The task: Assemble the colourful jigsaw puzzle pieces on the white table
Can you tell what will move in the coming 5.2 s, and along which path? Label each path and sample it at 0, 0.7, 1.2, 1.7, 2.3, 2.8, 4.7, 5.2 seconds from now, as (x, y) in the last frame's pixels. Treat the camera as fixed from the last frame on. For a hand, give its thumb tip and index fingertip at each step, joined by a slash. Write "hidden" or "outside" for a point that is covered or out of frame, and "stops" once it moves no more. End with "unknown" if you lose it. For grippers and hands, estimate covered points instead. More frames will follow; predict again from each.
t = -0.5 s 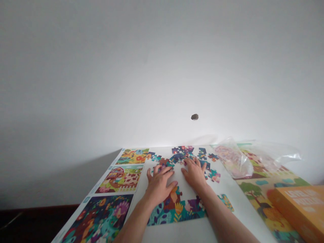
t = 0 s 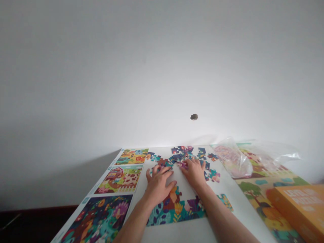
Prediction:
pink and purple puzzle piece: (183, 164) (178, 164) (172, 170) (173, 169) (175, 164) (174, 163) (166, 165) (166, 166)
left hand: (173, 182)/(174, 174) (171, 179)/(170, 161) (169, 175)/(171, 162) (170, 177)/(171, 163) (167, 176)/(168, 161) (168, 176)/(168, 161) (160, 171)/(162, 167) (160, 171)/(163, 167)
right hand: (183, 167)/(183, 163) (185, 161)/(181, 159) (178, 166)/(175, 164) (179, 166)/(177, 162) (182, 163)/(180, 160) (179, 167)/(176, 159) unknown

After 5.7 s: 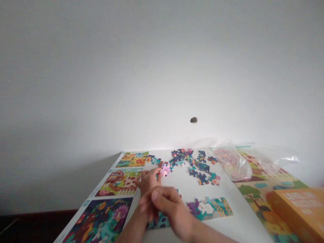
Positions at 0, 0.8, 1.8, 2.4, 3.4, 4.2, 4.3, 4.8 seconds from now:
turquoise and navy puzzle piece: hidden hidden hidden hidden (178, 174) (176, 171) (176, 171) (162, 170)
left hand: (160, 174)/(161, 170) (159, 175)/(160, 170) (159, 175)/(161, 170) (155, 174)/(156, 169) (172, 181)/(175, 168) (173, 181)/(170, 174) (173, 181)/(170, 174) (165, 175)/(161, 173)
right hand: (155, 194)/(150, 193) (193, 171)/(190, 165) (190, 172)/(191, 167) (190, 172)/(193, 165) (180, 172)/(180, 169) (179, 174)/(178, 168) (179, 174)/(178, 168) (188, 171)/(184, 166)

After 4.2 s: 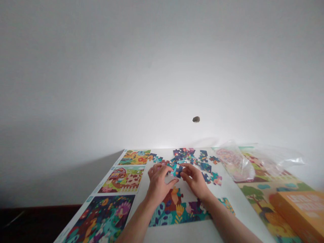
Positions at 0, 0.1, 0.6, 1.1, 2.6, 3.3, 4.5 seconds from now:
turquoise and navy puzzle piece: (178, 170) (178, 170) (164, 168) (164, 168) (176, 170) stops
left hand: (175, 180)/(172, 172) (175, 180)/(172, 173) (167, 174)/(163, 172) (167, 174)/(163, 172) (175, 179)/(170, 173) (175, 180)/(169, 175) (171, 173)/(172, 173)
right hand: (182, 173)/(180, 167) (182, 173)/(180, 167) (190, 170)/(187, 165) (190, 170)/(186, 167) (182, 172)/(180, 174) (182, 172)/(180, 175) (183, 172)/(183, 178)

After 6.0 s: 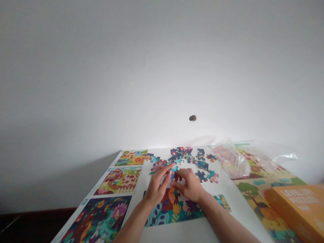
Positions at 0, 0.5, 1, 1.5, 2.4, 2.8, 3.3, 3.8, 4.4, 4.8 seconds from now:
left hand: (170, 175)/(173, 164) (172, 179)/(174, 169) (172, 182)/(174, 171) (173, 180)/(174, 172) (169, 173)/(170, 163) (167, 173)/(171, 162) (167, 171)/(170, 168) (164, 171)/(169, 165) (167, 171)/(169, 164) (170, 174)/(171, 168)
right hand: (172, 183)/(177, 183) (173, 184)/(178, 183) (175, 183)/(174, 176) (175, 183)/(174, 174) (179, 175)/(175, 166) (180, 173)/(176, 164) (181, 173)/(176, 164) (182, 173)/(175, 166) (180, 175)/(177, 163) (183, 171)/(180, 162)

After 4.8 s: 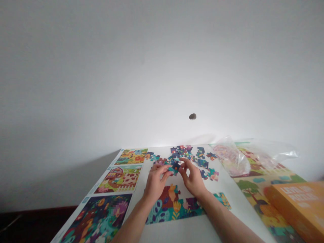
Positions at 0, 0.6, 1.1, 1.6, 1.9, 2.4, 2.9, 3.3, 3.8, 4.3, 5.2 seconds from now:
turquoise and navy puzzle piece: (174, 167) (177, 176) (177, 171) (177, 168) stops
dark teal puzzle piece: hidden hidden hidden hidden hidden hidden (186, 164) (187, 165) (180, 164) (174, 165) (168, 164)
left hand: (170, 172)/(171, 166) (173, 177)/(173, 183) (158, 171)/(159, 167) (160, 173)/(159, 169) (172, 179)/(174, 169) (174, 183)/(177, 174) (174, 183)/(177, 175) (174, 182)/(177, 175) (172, 182)/(173, 165) (169, 173)/(170, 164) (163, 173)/(162, 163)
right hand: (182, 169)/(180, 161) (180, 172)/(179, 174) (183, 167)/(181, 166) (186, 170)/(182, 162) (190, 170)/(194, 159) (185, 173)/(182, 161) (188, 170)/(187, 160) (191, 169)/(190, 162) (188, 169)/(183, 165) (181, 172)/(178, 167) (184, 173)/(183, 167)

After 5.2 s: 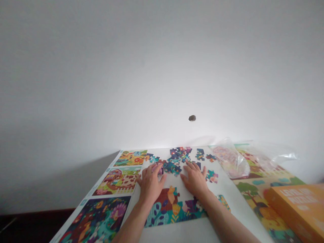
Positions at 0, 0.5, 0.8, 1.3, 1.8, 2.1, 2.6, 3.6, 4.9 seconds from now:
light teal puzzle piece: hidden hidden hidden (177, 174) (177, 174) (174, 172) (170, 167) (173, 169) (173, 171)
left hand: (163, 175)/(162, 165) (169, 179)/(170, 172) (169, 179)/(169, 171) (168, 179)/(168, 173) (171, 182)/(175, 176) (169, 180)/(172, 175) (170, 173)/(168, 162) (166, 171)/(167, 168) (168, 172)/(168, 170)
right hand: (184, 175)/(183, 168) (188, 171)/(185, 162) (180, 170)/(180, 161) (180, 172)/(180, 167) (184, 170)/(181, 164) (187, 168)/(182, 164) (176, 172)/(170, 169) (180, 169)/(176, 164) (176, 172)/(176, 172)

